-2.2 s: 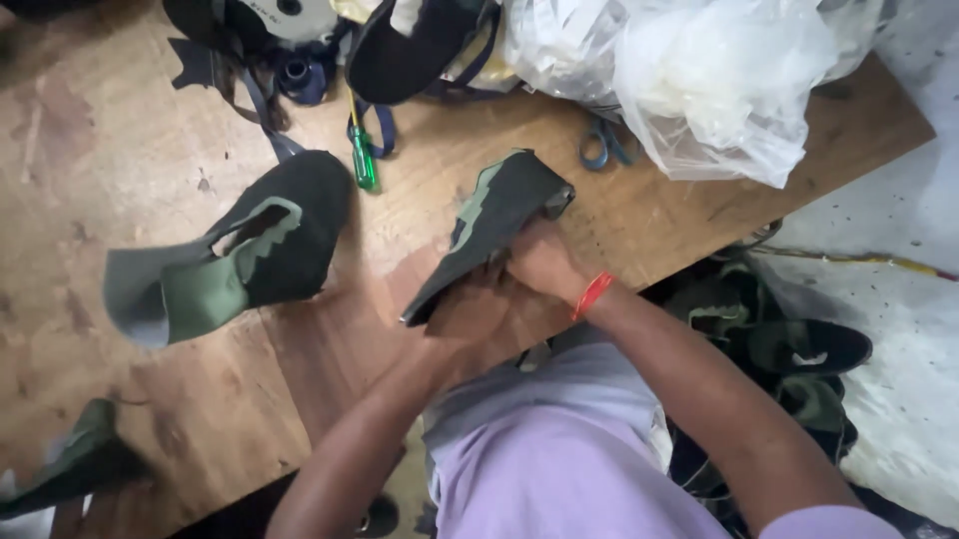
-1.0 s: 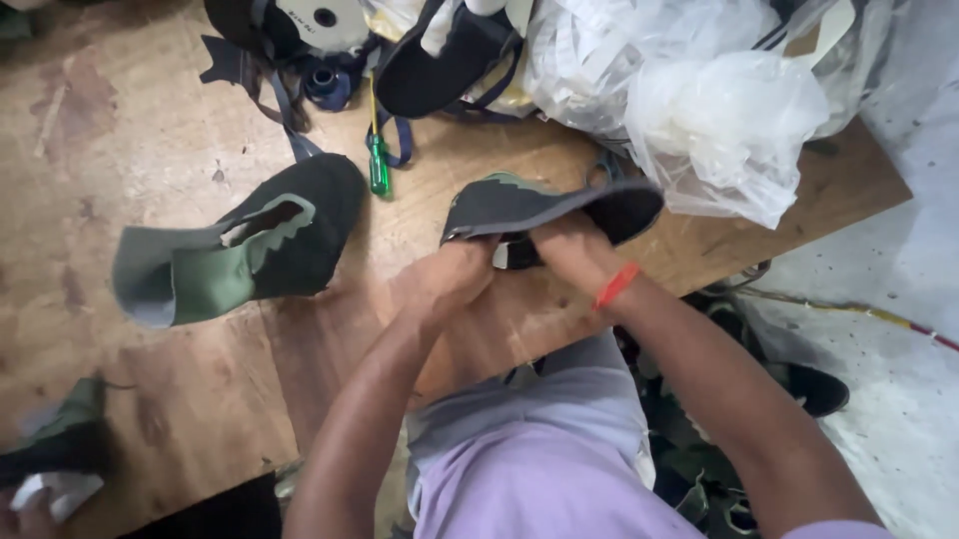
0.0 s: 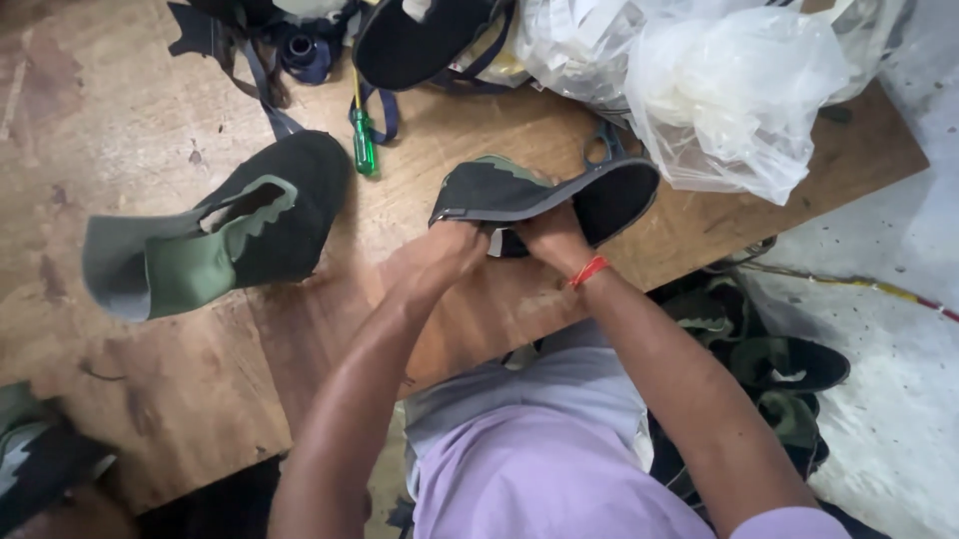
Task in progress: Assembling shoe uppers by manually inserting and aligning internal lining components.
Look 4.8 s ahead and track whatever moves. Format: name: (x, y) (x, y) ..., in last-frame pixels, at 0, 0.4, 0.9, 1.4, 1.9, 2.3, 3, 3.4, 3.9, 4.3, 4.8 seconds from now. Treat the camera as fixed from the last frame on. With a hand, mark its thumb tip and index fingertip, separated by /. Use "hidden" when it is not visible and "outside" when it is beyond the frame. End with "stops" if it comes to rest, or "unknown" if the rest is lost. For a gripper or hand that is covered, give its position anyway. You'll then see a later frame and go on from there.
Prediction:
black and green shoe upper: (539, 198) (539, 198) (540, 191) (546, 186) (548, 173) (545, 170) (539, 191) (543, 186) (554, 183) (560, 200) (551, 197)
left hand: (482, 224)/(476, 217) (488, 243)/(470, 239) (490, 241)/(483, 236) (503, 241)/(504, 223) (505, 223)/(503, 210) (494, 218)/(498, 207) (486, 224)/(486, 209) (502, 234)/(507, 218) (500, 252)/(512, 226) (514, 285)/(505, 291) (564, 293)/(541, 228)
right hand: (513, 206)/(512, 182) (526, 215)/(518, 183) (532, 208)/(517, 185) (533, 195)/(526, 174) (544, 183)/(538, 174) (532, 182)/(530, 170) (536, 199)/(526, 175) (533, 202)/(517, 167) (548, 207)/(528, 183) (556, 227)/(532, 205) (541, 245)/(528, 230)

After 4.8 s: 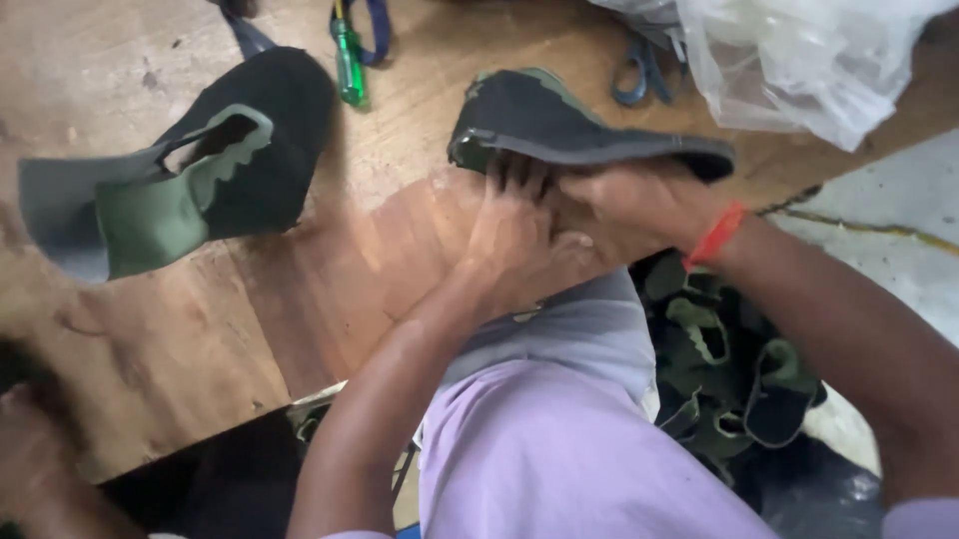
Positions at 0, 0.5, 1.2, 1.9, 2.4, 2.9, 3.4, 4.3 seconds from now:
black and green shoe upper: (577, 132) (576, 137) (552, 136) (588, 14) (541, 163) (552, 169) hidden hidden
black and green shoe upper: (187, 168) (187, 168) (187, 168) (187, 168) (187, 168) (187, 168) (187, 168) (524, 197)
left hand: (582, 243)/(561, 168) (575, 272)/(557, 211) (513, 186)/(509, 135) (467, 166)/(446, 120) (572, 279)/(560, 235) (557, 287)/(579, 246) (534, 103)/(532, 72) (520, 217)/(494, 203)
right hand: (562, 188)/(547, 170) (547, 179)/(535, 158) (493, 216)/(482, 160) (506, 194)/(490, 144) (638, 85)/(601, 139) (687, 81)/(636, 112) (496, 224)/(506, 218) (585, 183)/(641, 92)

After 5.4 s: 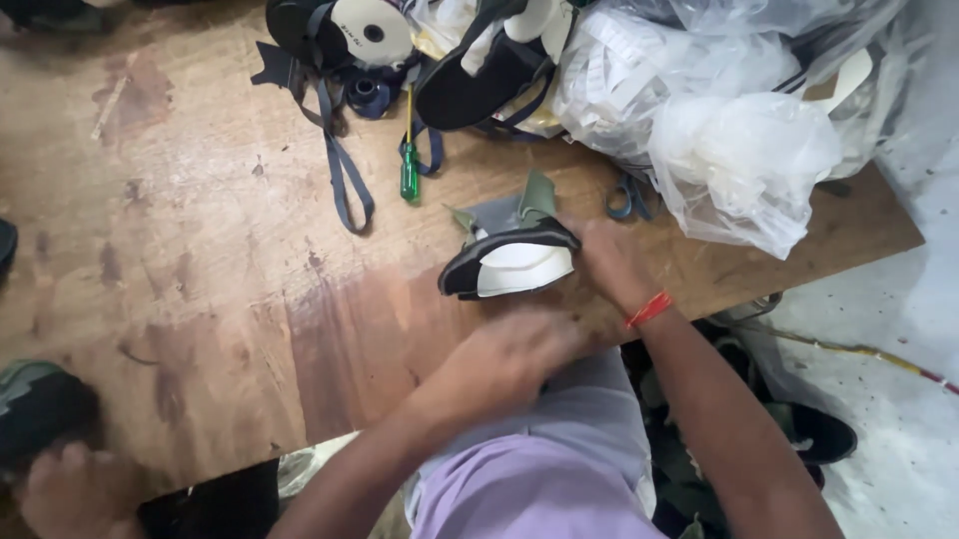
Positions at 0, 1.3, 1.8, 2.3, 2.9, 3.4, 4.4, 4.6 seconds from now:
black and green shoe upper: (509, 247) (541, 214) (540, 215) (530, 213) (541, 189) (546, 221) (556, 235) (575, 248)
left hand: (550, 364)/(576, 335) (513, 262)/(515, 248) (519, 272)/(524, 240) (538, 278)/(528, 254) (539, 278)/(533, 243) (553, 254)/(551, 223) (544, 281)/(544, 264) (524, 246)/(529, 235)
right hand: (584, 240)/(556, 214) (560, 253)/(552, 232) (544, 252)/(556, 244) (521, 244)/(523, 241) (540, 244)/(547, 239) (552, 226)/(540, 233) (554, 270)/(544, 255) (562, 289)/(551, 260)

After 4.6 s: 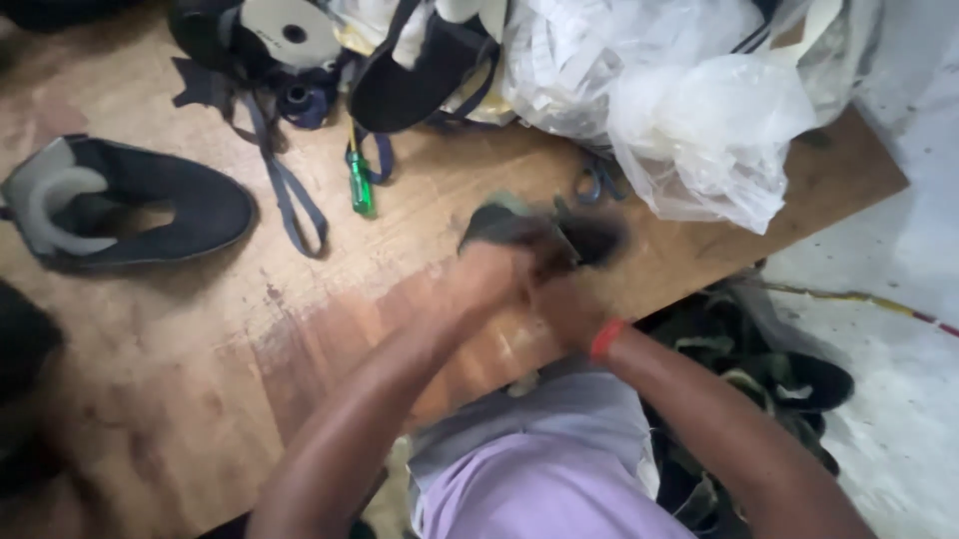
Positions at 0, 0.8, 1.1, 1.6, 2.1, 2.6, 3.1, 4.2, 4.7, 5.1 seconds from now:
black and green shoe upper: (536, 234) (495, 227) (503, 233) (500, 202) (513, 258) (524, 233) (536, 228) (455, 247) stops
left hand: (483, 239)/(488, 226) (491, 279)/(492, 240) (489, 270)/(494, 246) (490, 243)/(498, 212) (509, 314)/(520, 259) (504, 333)/(499, 340) (496, 311)/(488, 317) (461, 242)/(461, 231) (473, 250)/(484, 216) (473, 242)/(473, 218)
right hand: (529, 278)/(513, 250) (526, 273)/(528, 274) (526, 271)/(517, 251) (533, 250)/(515, 214) (539, 298)/(511, 242) (533, 278)/(521, 257) (548, 283)/(542, 266) (501, 243)/(498, 227) (510, 251)/(488, 227) (507, 241)/(501, 222)

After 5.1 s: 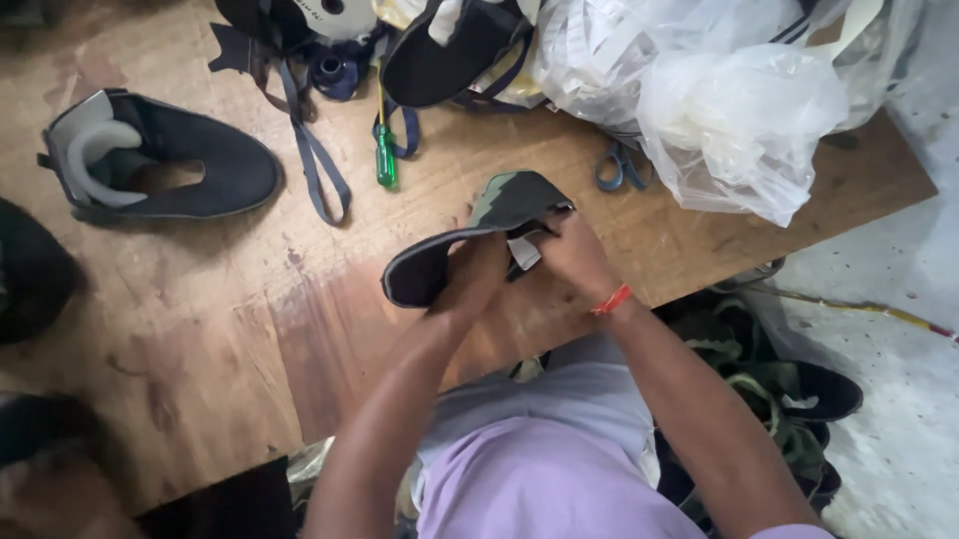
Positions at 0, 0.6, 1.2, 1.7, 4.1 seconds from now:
black and green shoe upper: (477, 232) (482, 214) (474, 217) (479, 222) (530, 211)
left hand: (494, 232)/(495, 209) (494, 235)/(498, 214) (490, 229)/(501, 200) (479, 243)/(485, 213) (509, 251)/(503, 207)
right hand: (529, 233)/(524, 213) (530, 235)/(520, 229) (543, 250)/(523, 230) (529, 260)/(517, 244) (487, 323)/(490, 324)

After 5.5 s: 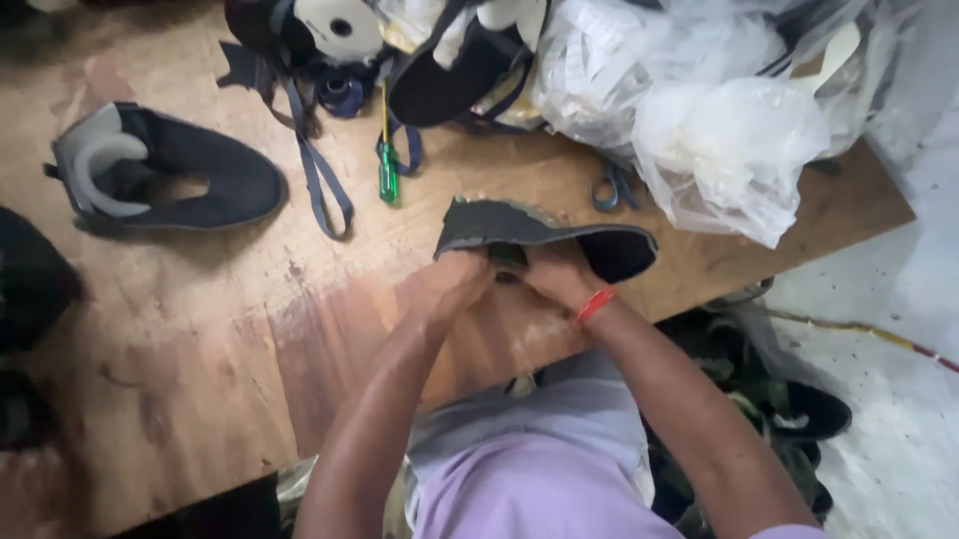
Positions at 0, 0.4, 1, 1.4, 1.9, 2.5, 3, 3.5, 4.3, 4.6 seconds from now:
black and green shoe upper: (539, 237) (536, 230) (547, 228) (545, 238) (546, 241) (553, 231) (519, 251) (550, 234) hidden hidden
black shoe upper with grey padding: (165, 171) (165, 171) (165, 171) (165, 171) (165, 171) (165, 171) (165, 171) (165, 171) (149, 153) (98, 111)
left hand: (486, 251)/(481, 228) (488, 263)/(482, 244) (500, 269)/(508, 252) (500, 291)/(503, 255) (525, 313)/(517, 250) (547, 338)/(527, 280) (541, 353)/(527, 336) (469, 246)/(471, 190) (210, 196)/(195, 189) (81, 181)/(54, 158)
right hand: (512, 256)/(507, 211) (527, 225)/(521, 212) (528, 231)/(523, 212) (540, 262)/(520, 234) (552, 302)/(533, 279) (521, 263)/(500, 246) (474, 294)/(460, 272) (468, 331)/(462, 310) (459, 350)/(441, 331) (459, 347)/(445, 328)

